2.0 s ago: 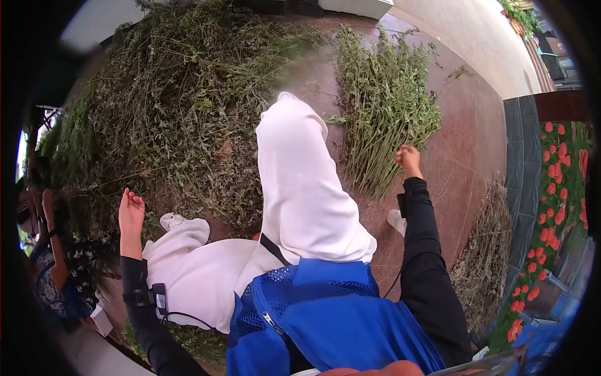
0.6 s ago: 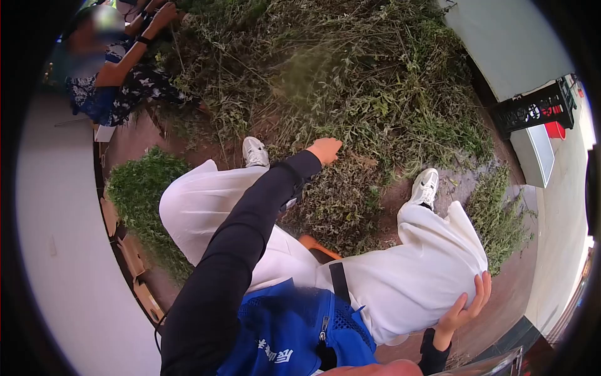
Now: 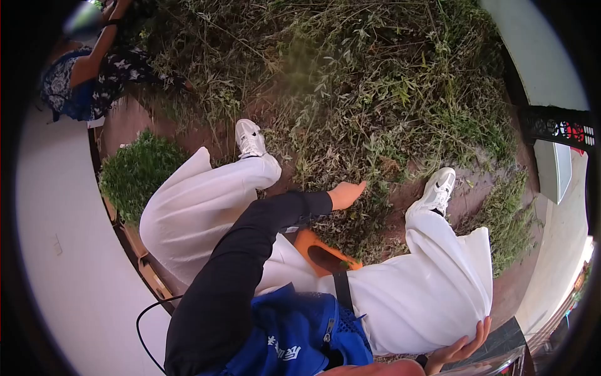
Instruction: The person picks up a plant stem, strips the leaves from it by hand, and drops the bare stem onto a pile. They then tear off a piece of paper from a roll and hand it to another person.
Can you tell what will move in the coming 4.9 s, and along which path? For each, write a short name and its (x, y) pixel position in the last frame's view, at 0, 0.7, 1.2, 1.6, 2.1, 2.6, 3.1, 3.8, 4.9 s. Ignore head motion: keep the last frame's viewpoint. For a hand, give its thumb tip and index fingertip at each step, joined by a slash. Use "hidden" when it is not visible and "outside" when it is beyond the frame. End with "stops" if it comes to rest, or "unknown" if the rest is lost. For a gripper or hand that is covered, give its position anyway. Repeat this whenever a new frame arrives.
green leafy plant stem: (377, 180) (389, 222) (390, 185) outside outside (533, 249) (476, 290) (505, 284) (445, 224)
left hand: (350, 196)/(363, 182) (352, 238)/(357, 238) (376, 176)/(362, 173) unknown
right hand: (470, 337)/(484, 322) (470, 337)/(483, 323) (465, 338)/(478, 326) (421, 358)/(467, 350) outside/(409, 368) (551, 239)/(535, 262) (450, 302)/(419, 320) (530, 282)/(513, 287) (378, 252)/(406, 253)

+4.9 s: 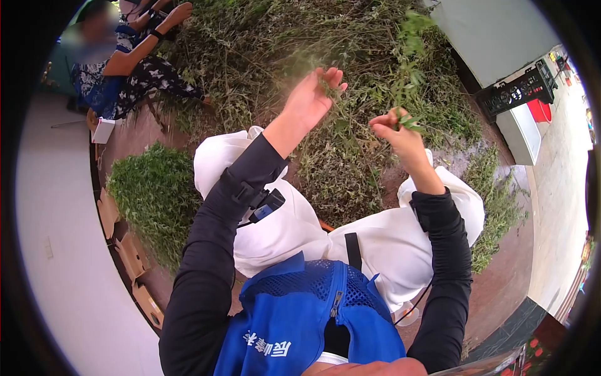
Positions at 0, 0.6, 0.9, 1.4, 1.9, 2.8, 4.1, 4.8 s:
green leafy plant stem: (404, 94) (436, 86) (450, 89) (455, 87) (458, 83) (359, 60) (337, 81) (546, 223)
left hand: (314, 71)/(322, 71) (383, 108)/(394, 116) (388, 118)/(401, 140) (371, 136)/(357, 149) (366, 140)/(369, 127) (362, 92)/(377, 102) (342, 79)/(353, 88) (324, 79)/(327, 80)
right hand: (377, 126)/(393, 124) (437, 80)/(451, 90) (457, 81)/(463, 85) (455, 87)/(465, 98) (445, 88)/(459, 98) (366, 127)/(364, 105) (359, 138)/(359, 150) (531, 253)/(526, 250)

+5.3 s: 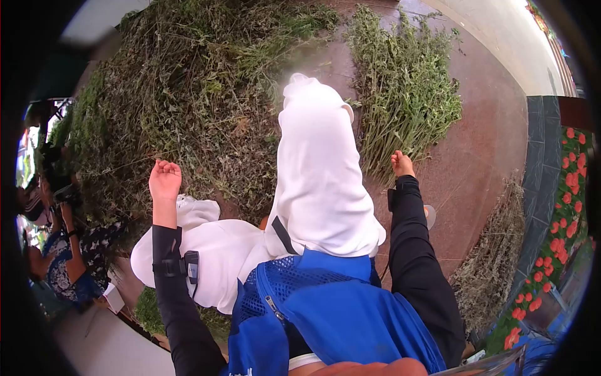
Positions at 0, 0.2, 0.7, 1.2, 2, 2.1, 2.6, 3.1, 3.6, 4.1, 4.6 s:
long stem with dry grey leaves: hidden hidden hidden hidden (182, 121) (176, 122) (83, 144) (82, 167) (70, 202) (46, 204) (79, 158)
left hand: (158, 161)/(158, 162) (160, 162)/(161, 163) (167, 169)/(168, 175) (183, 154)/(186, 148) (194, 123)/(193, 122) (189, 123)/(189, 123) (70, 138)/(69, 132) (73, 167)/(77, 152) (62, 207)/(60, 183) (55, 217)/(46, 193) (94, 192)/(94, 169)
right hand: (399, 150)/(394, 150) (398, 156)/(393, 156) (402, 156)/(410, 147) (341, 128)/(340, 96) (331, 102)/(335, 81) (327, 106)/(329, 84) (317, 134)/(307, 110) (322, 143)/(314, 122) (199, 168)/(189, 156) (141, 150)/(144, 150) (143, 115)/(139, 123)

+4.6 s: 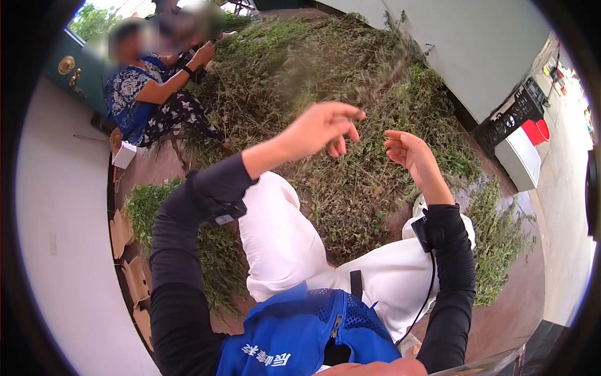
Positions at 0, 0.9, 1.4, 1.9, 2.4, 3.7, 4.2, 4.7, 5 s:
long stem with dry grey leaves: (371, 99) (418, 133) (418, 129) (419, 126) (444, 136) (390, 130) (387, 140) stops
left hand: (350, 126)/(362, 117) (372, 185)/(379, 174) (372, 167)/(370, 178) (370, 160)/(368, 169) (340, 147)/(328, 168) (350, 162)/(361, 149) (369, 160)/(363, 154) (350, 140)/(348, 146) (328, 128)/(330, 148)
right hand: (402, 136)/(390, 132) (422, 126)/(417, 125) (425, 124)/(420, 116) (430, 118)/(427, 107) (458, 118)/(455, 111) (394, 120)/(389, 121) (389, 124)/(387, 132) (410, 123)/(404, 123) (402, 124)/(396, 125)

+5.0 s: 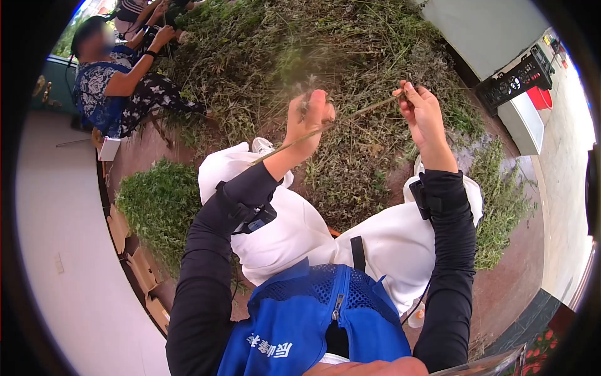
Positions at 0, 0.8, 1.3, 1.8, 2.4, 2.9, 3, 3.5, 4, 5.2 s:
long stem with dry grey leaves: (390, 100) (416, 98) (375, 90) (210, 69) (417, 105) (426, 91) (426, 91) (439, 91) (460, 96) (424, 105)
left hand: (317, 92)/(322, 116) (332, 175)/(346, 152) (340, 121)/(355, 125) (221, 77)/(229, 69) (362, 158)/(370, 163) (373, 153)/(379, 146) (375, 145)/(380, 140) (360, 117)/(358, 116) (333, 167)/(337, 152) (377, 119)/(382, 120)
right hand: (407, 83)/(400, 83) (423, 90)/(415, 87) (417, 78)/(400, 65) (448, 73)/(444, 61) (427, 77)/(415, 74) (435, 76)/(426, 72) (430, 74)/(424, 71) (445, 74)/(440, 66) (467, 82)/(460, 74) (435, 77)/(428, 69)

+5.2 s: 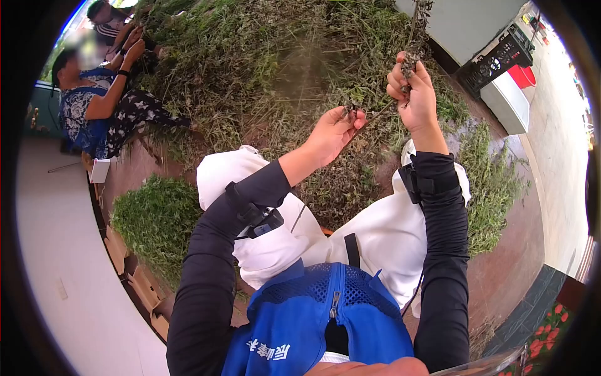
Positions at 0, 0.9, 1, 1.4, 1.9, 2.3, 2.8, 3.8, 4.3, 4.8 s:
long stem with dry grey leaves: (399, 94) (400, 84) (395, 79) (387, 78) (401, 79) (402, 74) (436, 76) (398, 74) (384, 80) (389, 79)
left hand: (353, 113)/(359, 113) (356, 134)/(362, 134) (361, 131)/(367, 134) (353, 104)/(354, 102) (353, 118)/(345, 119) (347, 121)/(331, 132) (336, 159)/(325, 153) (353, 132)/(346, 134) (331, 106)/(337, 116) (326, 96)/(342, 117)
right hand: (407, 65)/(400, 57) (414, 69)/(404, 59) (408, 70)/(399, 64) (377, 80)/(372, 74) (399, 73)/(389, 91) (383, 84)/(378, 91) (443, 68)/(434, 80) (381, 84)/(376, 96) (373, 78)/(365, 90) (362, 84)/(354, 89)

